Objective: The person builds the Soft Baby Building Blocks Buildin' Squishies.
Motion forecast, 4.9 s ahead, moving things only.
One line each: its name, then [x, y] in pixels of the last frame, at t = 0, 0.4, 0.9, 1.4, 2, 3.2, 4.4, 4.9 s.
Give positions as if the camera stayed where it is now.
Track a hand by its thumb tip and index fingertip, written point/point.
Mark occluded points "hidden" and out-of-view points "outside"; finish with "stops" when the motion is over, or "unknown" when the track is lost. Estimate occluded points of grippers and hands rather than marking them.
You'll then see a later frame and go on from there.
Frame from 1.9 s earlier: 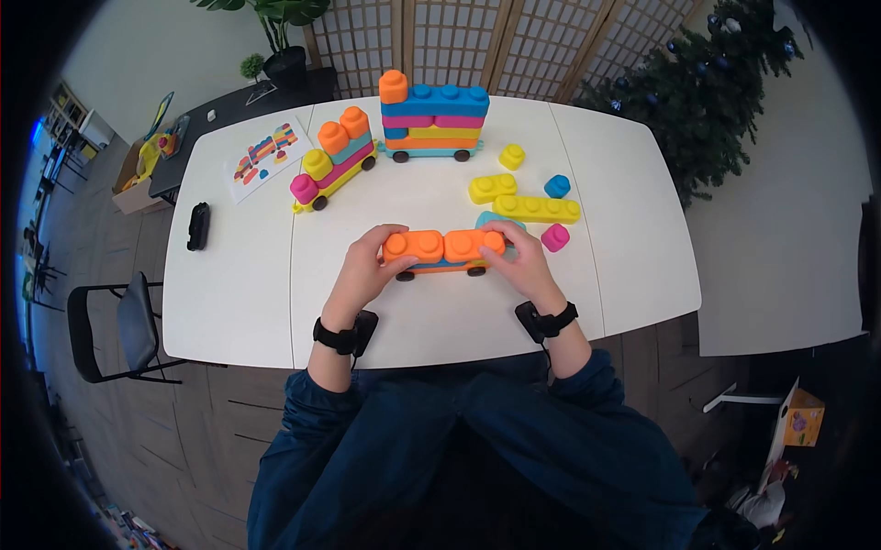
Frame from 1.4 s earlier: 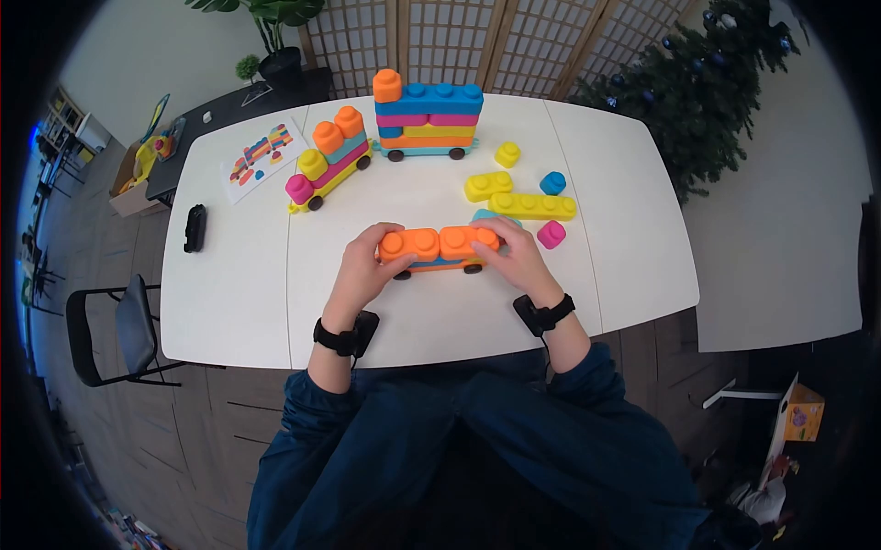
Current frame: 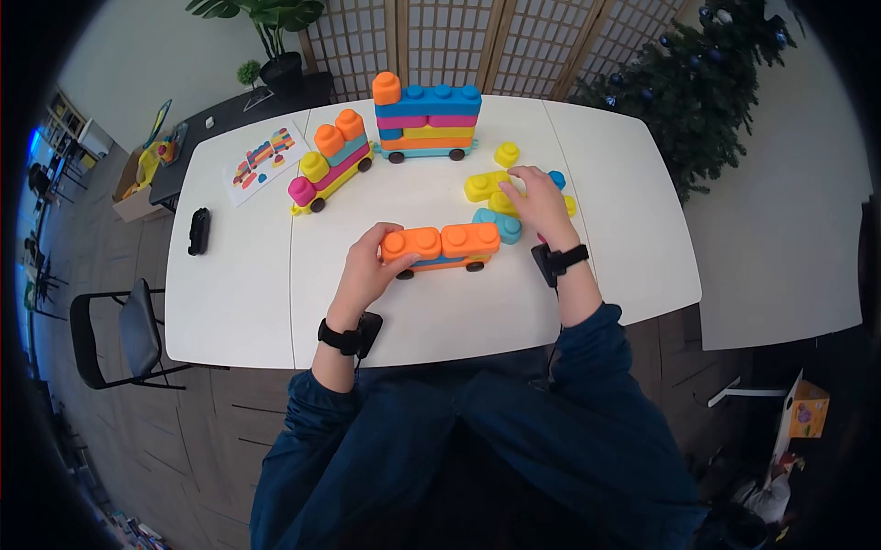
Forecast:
yellow two-stud block: [486, 186] [486, 184] [411, 232] [411, 238] [411, 238] [413, 237] hidden [413, 236]
yellow single-stud block: [507, 154] [507, 154] [507, 154] [507, 154] [507, 154] [466, 233] hidden [458, 235]
blue single-stud block: [557, 180] [557, 180] [557, 180] [557, 180] [557, 180] [557, 180] [553, 181] [535, 173]
right hand: [499, 182]/[505, 169] [500, 180]/[503, 166] [429, 228]/[437, 209] [423, 241]/[431, 221] [458, 184]/[463, 167] [478, 240]/[460, 211] [547, 179]/[557, 163] [538, 180]/[538, 154]

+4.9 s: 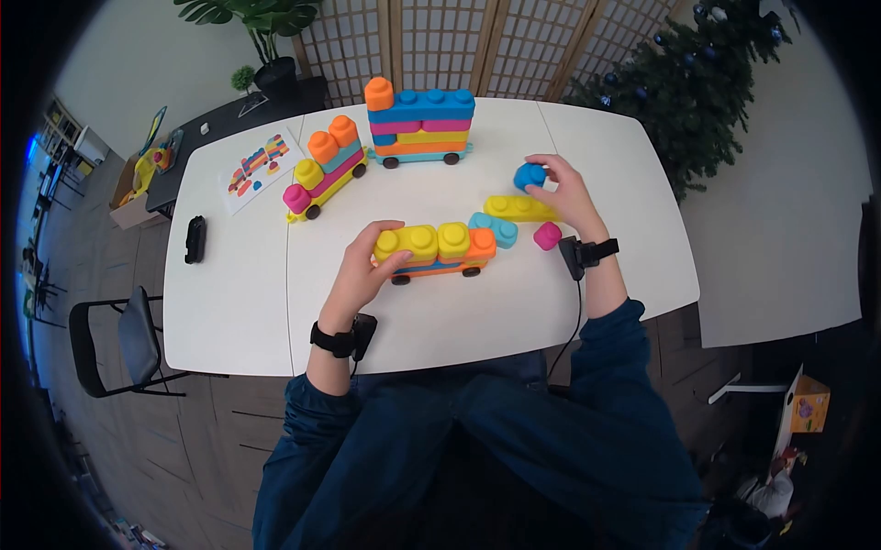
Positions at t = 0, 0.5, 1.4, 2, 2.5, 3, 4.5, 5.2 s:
blue single-stud block: [530, 176] [488, 232] [484, 237] [484, 236] [484, 244] stops
long yellow four-stud block: [526, 208] [526, 208] [526, 208] [528, 208] [514, 164] [438, 233] [438, 233] [436, 244]
light blue two-stud block: [494, 228] [494, 228] [494, 228] [494, 228] [494, 228] hidden [511, 176] [438, 227]
left hand: [409, 250]/[399, 224] [407, 250]/[400, 224] [405, 251]/[399, 223] [402, 257]/[394, 220] [396, 254]/[380, 198] [390, 238]/[389, 204] [400, 246]/[391, 212] [401, 247]/[390, 212]
right hand: [532, 183]/[533, 157] [493, 244]/[481, 211] [486, 251]/[470, 210] [557, 210]/[556, 189] [554, 184]/[556, 170] [487, 230]/[487, 210] [516, 189]/[521, 162] [456, 232]/[439, 204]

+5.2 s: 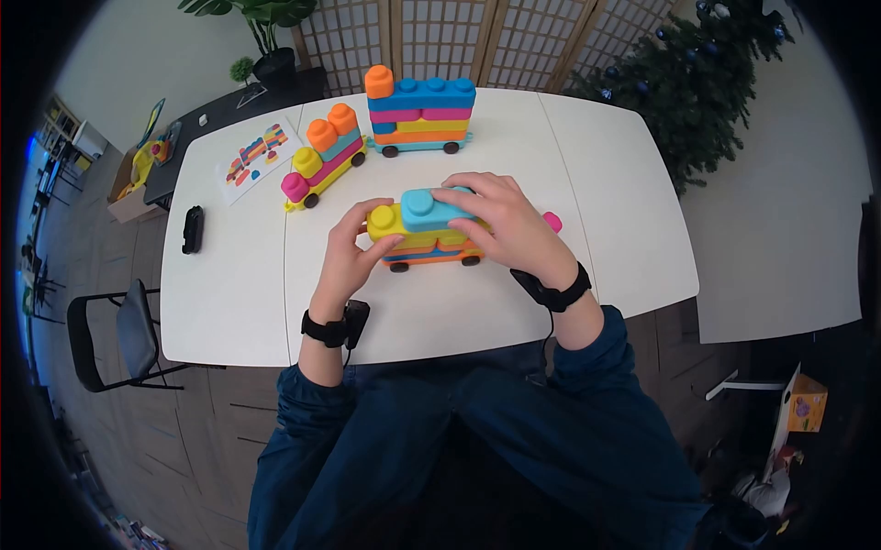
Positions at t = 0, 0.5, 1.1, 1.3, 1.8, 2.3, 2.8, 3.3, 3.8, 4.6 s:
toy block wagon with orange base: [434, 252] [437, 250] [438, 250] [436, 250] [437, 250] [439, 249] [507, 193] [517, 172] stops
yellow two-stud block: [413, 241] [414, 240] [415, 240] [415, 240] [415, 240] [414, 240] [495, 171] [509, 145] [502, 143] [502, 143]
yellow single-stud block: [450, 239] [454, 238] [453, 239] [453, 238] [454, 239] [456, 238] [526, 191] [531, 167] stops
blue single-stud block: [484, 237] [484, 237] [483, 237] [483, 237] [485, 238] [487, 237] [553, 201] [553, 179] stops
long yellow four-stud block: [435, 230] [438, 228] [438, 228] [438, 228] [439, 231] [441, 229] [520, 169] [533, 145] stops
light blue two-stud block: [438, 209] [441, 207] [440, 207] [441, 206] [442, 207] [443, 207] [535, 148] [541, 124] stops
pink single-stud block: [552, 223] [542, 214] [535, 207] [526, 187] [499, 205] [500, 204] [578, 174] [573, 151] stops
left hand: [399, 235]/[389, 200] [400, 235]/[391, 198] [400, 234]/[391, 197] [401, 233]/[391, 197] [402, 234]/[393, 198] [402, 232]/[400, 192] [492, 148]/[503, 124] [504, 115]/[518, 101] [464, 158]/[463, 128] [234, 309]/[240, 321]
right hand: [455, 219]/[438, 190] [482, 210]/[471, 173] [534, 217]/[538, 186] [525, 203]/[529, 167] [502, 221]/[487, 184] [484, 253]/[478, 213] [532, 216]/[537, 193] [536, 194]/[545, 181] [557, 202]/[585, 176] [618, 271]/[632, 258]

